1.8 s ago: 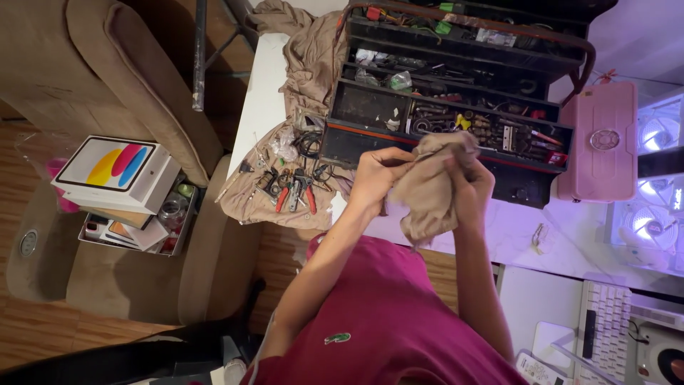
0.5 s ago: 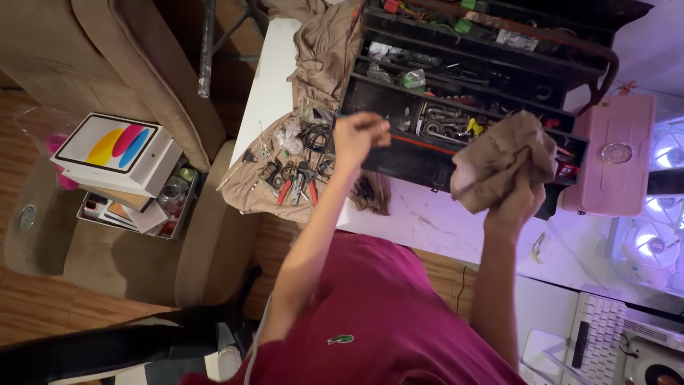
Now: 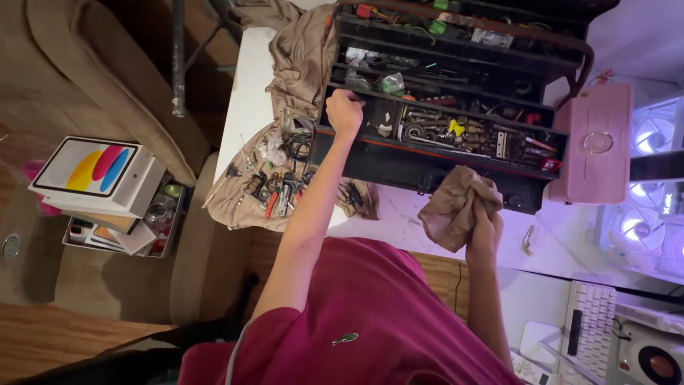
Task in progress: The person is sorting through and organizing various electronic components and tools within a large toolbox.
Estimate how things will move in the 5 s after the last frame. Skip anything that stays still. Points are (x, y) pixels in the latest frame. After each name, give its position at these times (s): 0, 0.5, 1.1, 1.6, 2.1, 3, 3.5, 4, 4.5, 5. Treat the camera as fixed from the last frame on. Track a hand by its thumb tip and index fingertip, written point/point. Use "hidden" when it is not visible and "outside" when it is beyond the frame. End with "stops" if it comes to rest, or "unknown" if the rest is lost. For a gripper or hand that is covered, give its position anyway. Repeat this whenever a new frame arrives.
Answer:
beige wiping rag: (457, 207) (421, 218) (401, 217) (409, 218) (413, 158) (447, 150) (415, 217) stops
thin dark metal tool: hidden hidden (353, 192) (347, 193) (391, 197) (397, 172) (351, 111) hidden hidden hidden
left hand: (361, 101)/(358, 99) (326, 135)/(323, 135) (353, 194)/(347, 193) (355, 194)/(350, 194) (404, 192)/(408, 179) (405, 174)/(400, 170) (352, 109)/(348, 107) (372, 117)/(375, 117) (384, 115)/(385, 110) (370, 105)/(369, 100)
right hand: (480, 198)/(476, 189) (422, 216)/(426, 212) (404, 220)/(410, 212) (416, 217)/(419, 216) (423, 180)/(419, 179) (443, 180)/(437, 176) (429, 220)/(426, 212) (423, 225)/(424, 222) (419, 220)/(420, 216) (419, 218)/(421, 215)

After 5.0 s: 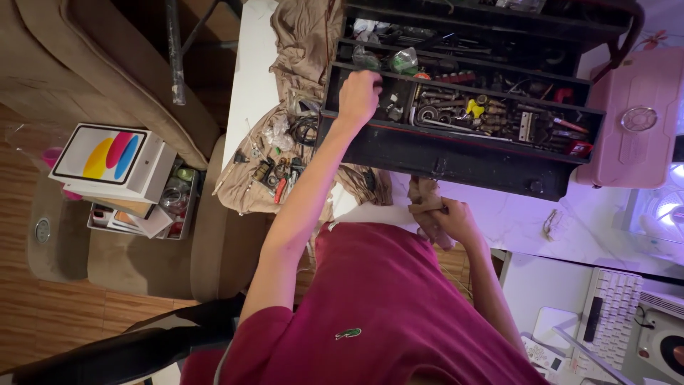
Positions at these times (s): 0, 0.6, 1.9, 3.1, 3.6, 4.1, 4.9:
beige wiping rag: (427, 210) (426, 209) (424, 209) (420, 203) (420, 196) (452, 143) (474, 128)
flat black metal blade: hidden hidden (370, 179) (382, 166) (362, 174) (432, 169) (451, 184)
left hand: (380, 89)/(378, 84) (380, 94)/(378, 93) (353, 83)/(350, 80) (384, 171)/(378, 166) (370, 175)/(374, 173) (442, 173)/(446, 158) (469, 174)/(462, 157)
right hand: (432, 210)/(433, 206) (431, 209)/(432, 205) (428, 208)/(431, 204) (425, 207)/(425, 201) (432, 203)/(433, 197) (461, 169)/(459, 167) (485, 154)/(488, 135)

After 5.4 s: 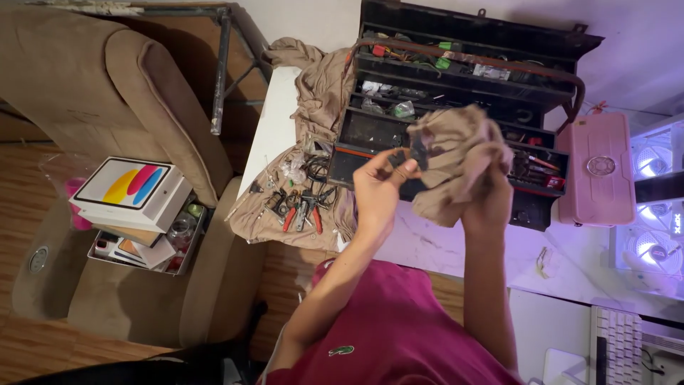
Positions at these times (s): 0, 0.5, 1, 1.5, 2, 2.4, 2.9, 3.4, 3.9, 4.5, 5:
beige wiping rag: (460, 158) (421, 160) (491, 187) (487, 201) (462, 189) (430, 164) (437, 185) (433, 182) (435, 150) (434, 160) (415, 161)
flat black metal blade: (410, 154) (391, 146) (377, 141) (391, 135) (388, 135) (393, 148) (402, 169) (393, 170) (391, 172) (391, 169) (401, 180)
left hand: (414, 163)/(412, 152) (406, 185)/(411, 165) (379, 150)/(378, 148) (393, 139)/(386, 134) (393, 123)/(394, 122) (420, 152)/(424, 152) (422, 172)/(421, 164) (413, 168)/(411, 161) (409, 168)/(412, 153) (382, 176)/(381, 177) (406, 184)/(412, 170)
right hand: (494, 160)/(490, 136) (428, 174)/(426, 169) (515, 168)/(508, 168) (510, 183)/(502, 182) (489, 177)/(478, 177) (438, 160)/(435, 156) (450, 170)/(441, 166) (450, 170)/(442, 167) (435, 173)/(438, 157) (451, 181)/(453, 170) (432, 181)/(434, 168)

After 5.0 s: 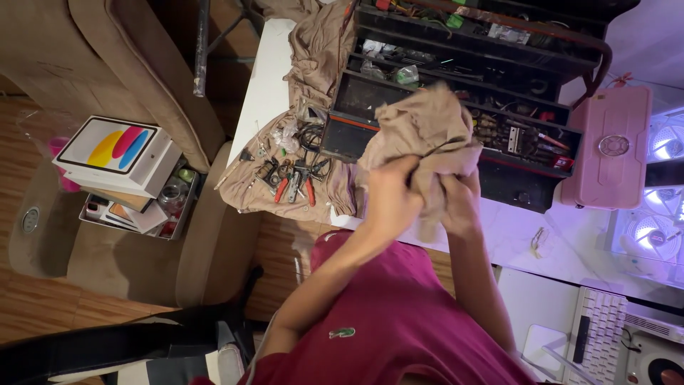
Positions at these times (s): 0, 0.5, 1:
beige wiping rag: (427, 144) (458, 187) (464, 197)
flat black metal blade: (411, 174) (392, 162) hidden
left hand: (416, 177)/(424, 162) (404, 161)/(403, 159) (384, 111)/(379, 105)
right hand: (445, 169)/(448, 153) (485, 172)/(478, 166) (487, 179)/(488, 169)

